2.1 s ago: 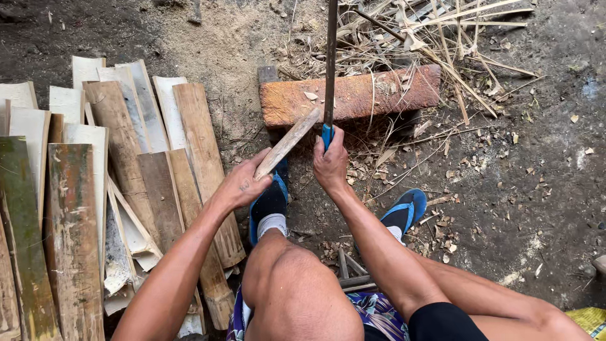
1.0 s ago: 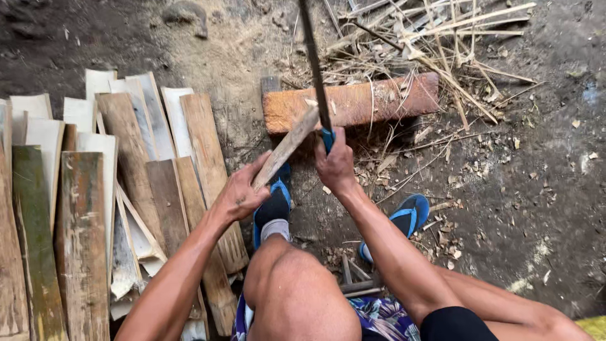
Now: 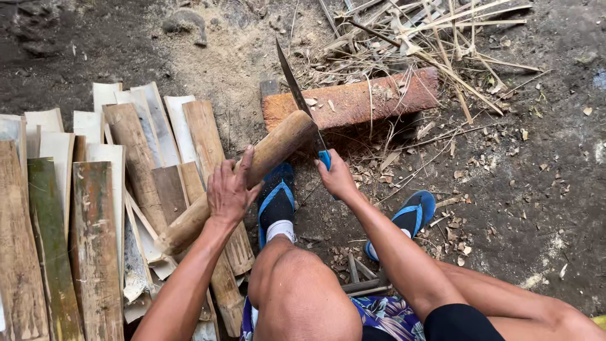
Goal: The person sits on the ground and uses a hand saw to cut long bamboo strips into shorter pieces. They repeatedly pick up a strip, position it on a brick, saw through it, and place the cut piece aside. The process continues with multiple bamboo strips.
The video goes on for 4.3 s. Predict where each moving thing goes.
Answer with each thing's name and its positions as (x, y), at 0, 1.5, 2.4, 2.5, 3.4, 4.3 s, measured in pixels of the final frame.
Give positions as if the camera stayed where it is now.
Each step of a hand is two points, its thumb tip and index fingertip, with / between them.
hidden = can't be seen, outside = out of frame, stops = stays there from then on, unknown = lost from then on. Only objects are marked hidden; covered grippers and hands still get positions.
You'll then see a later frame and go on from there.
machete with blue handle: (303, 106) (292, 71) (301, 120) (299, 115) (134, 184) (127, 209)
tan split bamboo strip: (241, 178) (260, 152) (247, 156) (245, 155) (107, 262) outside
left hand: (258, 186)/(249, 146) (255, 177)/(259, 164) (257, 186)/(224, 150) (253, 186)/(216, 152) (114, 234)/(71, 215) (168, 228)/(160, 225)
right hand: (316, 159)/(325, 160) (303, 137)/(311, 132) (316, 179)/(323, 176) (316, 176)/(323, 173) (226, 199)/(224, 181) (208, 219)/(208, 201)

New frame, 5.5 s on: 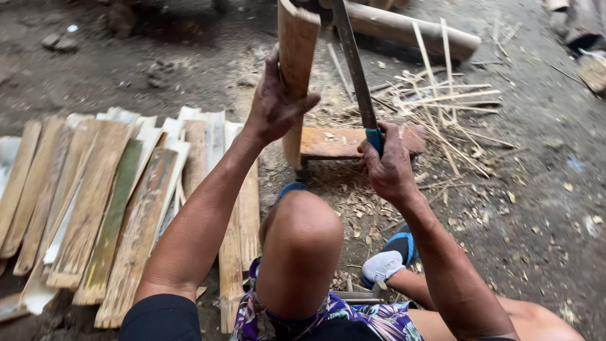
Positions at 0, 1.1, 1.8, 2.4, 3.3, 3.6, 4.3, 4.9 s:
machete with blue handle: (356, 71) (410, 67) (406, 54) (431, 51) (361, 110) (341, 120) (370, 113) (356, 92)
brown hollow bamboo strip with node: (296, 76) (354, 121) (366, 122) (379, 117) (365, 134) (341, 131) (357, 86) (337, 96)
left hand: (319, 98)/(283, 44) (372, 151)/(382, 88) (381, 149)/(382, 92) (390, 146)/(393, 85) (344, 52)/(340, 62) (332, 65)/(342, 57) (385, 40)/(383, 5) (345, 36)/outside
right hand: (364, 142)/(372, 124) (408, 160)/(417, 137) (423, 160)/(438, 148) (446, 149)/(457, 139) (398, 168)/(405, 168) (365, 163)/(374, 158) (368, 148)/(374, 135) (360, 150)/(358, 153)

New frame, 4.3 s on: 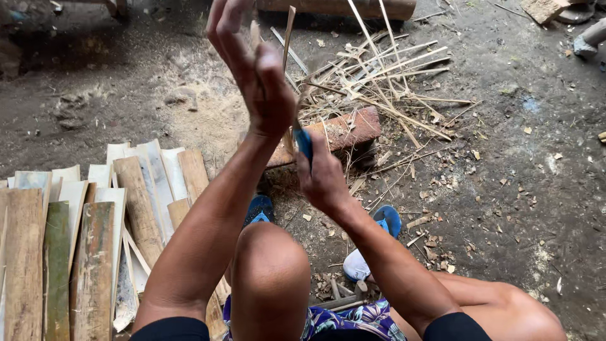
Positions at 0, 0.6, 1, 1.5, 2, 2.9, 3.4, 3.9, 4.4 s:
machete with blue handle: (295, 118) (280, 94) (290, 141) (293, 144) (298, 149) (304, 158) (274, 110) (278, 113) (280, 119)
brown hollow bamboo strip with node: (275, 90) (254, 105) (259, 97) (262, 101) (265, 113) (226, 99) (258, 131) (252, 131) (244, 130)
left hand: (270, 47)/(250, 8) (226, 50)/(198, 8) (244, 41)/(218, 4) (245, 49)/(219, 8) (227, 48)/(200, 11) (173, 65)/(163, 37) (247, 116)/(243, 98) (237, 112)/(236, 96) (217, 104)/(223, 91)
right hand: (304, 156)/(307, 140) (302, 154)/(302, 157) (296, 163)/(303, 158) (301, 164)/(306, 162) (303, 173)/(312, 169) (322, 197)/(327, 191) (307, 200)/(308, 179) (305, 186)/(310, 183) (304, 181)/(306, 181)

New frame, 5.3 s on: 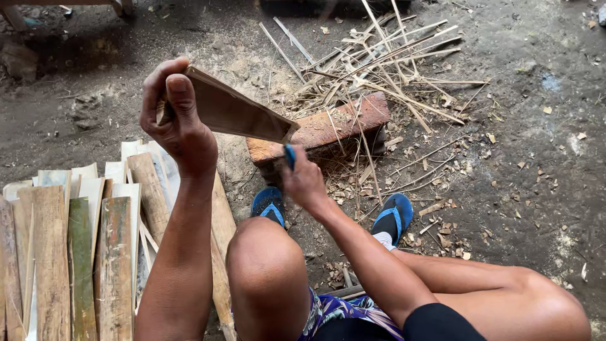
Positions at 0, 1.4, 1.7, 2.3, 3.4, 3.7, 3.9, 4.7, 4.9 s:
machete with blue handle: (287, 142) (250, 115) (249, 114) (245, 108) (302, 134) (312, 151) (318, 155) (303, 156) (304, 151)
brown hollow bamboo strip with node: (232, 111) (226, 108) (229, 110) (234, 113) (239, 100) (246, 102) (217, 96) (224, 100) (223, 103)
left hand: (175, 80)/(180, 66) (243, 109)/(206, 90) (246, 108)/(206, 90) (233, 85)/(193, 86) (233, 66)/(188, 66) (232, 79)/(135, 60) (236, 97)/(208, 86) (237, 117)/(228, 107) (241, 116)/(229, 108)
right hand: (289, 164)/(292, 154) (293, 190)/(297, 185) (293, 190)/(297, 186) (278, 175)/(283, 168) (312, 177)/(316, 175) (320, 194)/(325, 193) (329, 195)/(334, 196) (316, 199)/(323, 195) (318, 194)/(323, 183)

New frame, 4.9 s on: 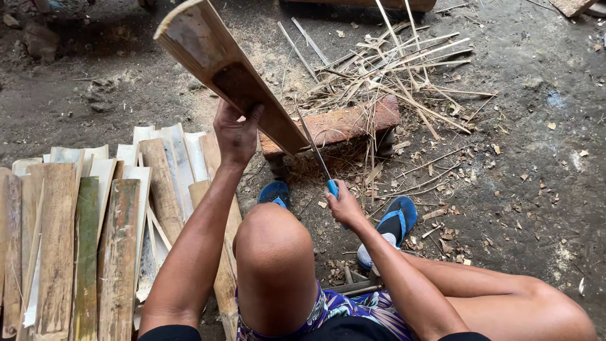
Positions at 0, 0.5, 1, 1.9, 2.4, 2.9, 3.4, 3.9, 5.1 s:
machete with blue handle: (316, 150) (281, 106) (279, 100) (271, 109) (306, 152) (314, 156) (274, 110) (283, 104) (307, 156)
brown hollow bamboo strip with node: (246, 93) (250, 102) (250, 100) (233, 106) (217, 118) (228, 116) (241, 95) (247, 89) (221, 116)
left hand: (262, 107)/(251, 99) (233, 87)/(242, 70) (226, 81)/(239, 73) (202, 89)/(215, 79) (171, 103)/(183, 91) (194, 99)/(213, 89) (269, 92)/(201, 62) (263, 63)/(197, 53) (229, 101)/(184, 83)
right hand: (326, 194)/(332, 183) (310, 179)/(313, 161) (304, 168)/(308, 161) (291, 171)/(296, 158) (309, 180)/(313, 175) (316, 179)/(321, 173) (303, 184)/(307, 176) (304, 173)/(308, 169) (322, 193)/(321, 189)

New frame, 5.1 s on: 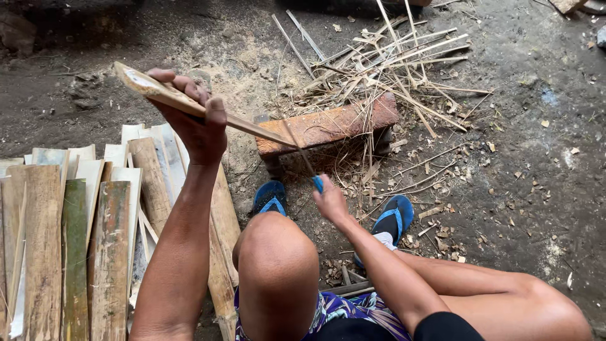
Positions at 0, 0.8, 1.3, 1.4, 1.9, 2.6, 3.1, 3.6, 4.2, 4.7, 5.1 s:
machete with blue handle: (301, 152) (303, 152) (291, 133) (270, 112) (266, 112) (272, 126) (282, 138) (262, 113) (263, 123) (260, 125) (287, 124)
brown hollow bamboo strip with node: (213, 114) (260, 103) (237, 235) (239, 240) (230, 234) (232, 235) (231, 233) (150, 157) (158, 144) (155, 156) (235, 186)
left hand: (221, 98)/(172, 79) (263, 144)/(236, 101) (256, 170)/(263, 174) (255, 168)/(263, 169) (254, 165)/(261, 167) (255, 165)/(258, 169) (253, 165)/(257, 170) (227, 141)/(225, 148) (232, 138)/(219, 146) (236, 148)/(224, 152) (242, 183)/(253, 176)
right hand: (316, 190)/(315, 186) (317, 197)/(323, 190) (308, 177)/(312, 167) (296, 166)/(299, 152) (282, 156)/(284, 144) (290, 166)/(293, 162) (295, 171)/(300, 165) (283, 158)/(287, 149) (285, 155)/(289, 152) (292, 162)/(297, 158) (295, 165)/(300, 165)

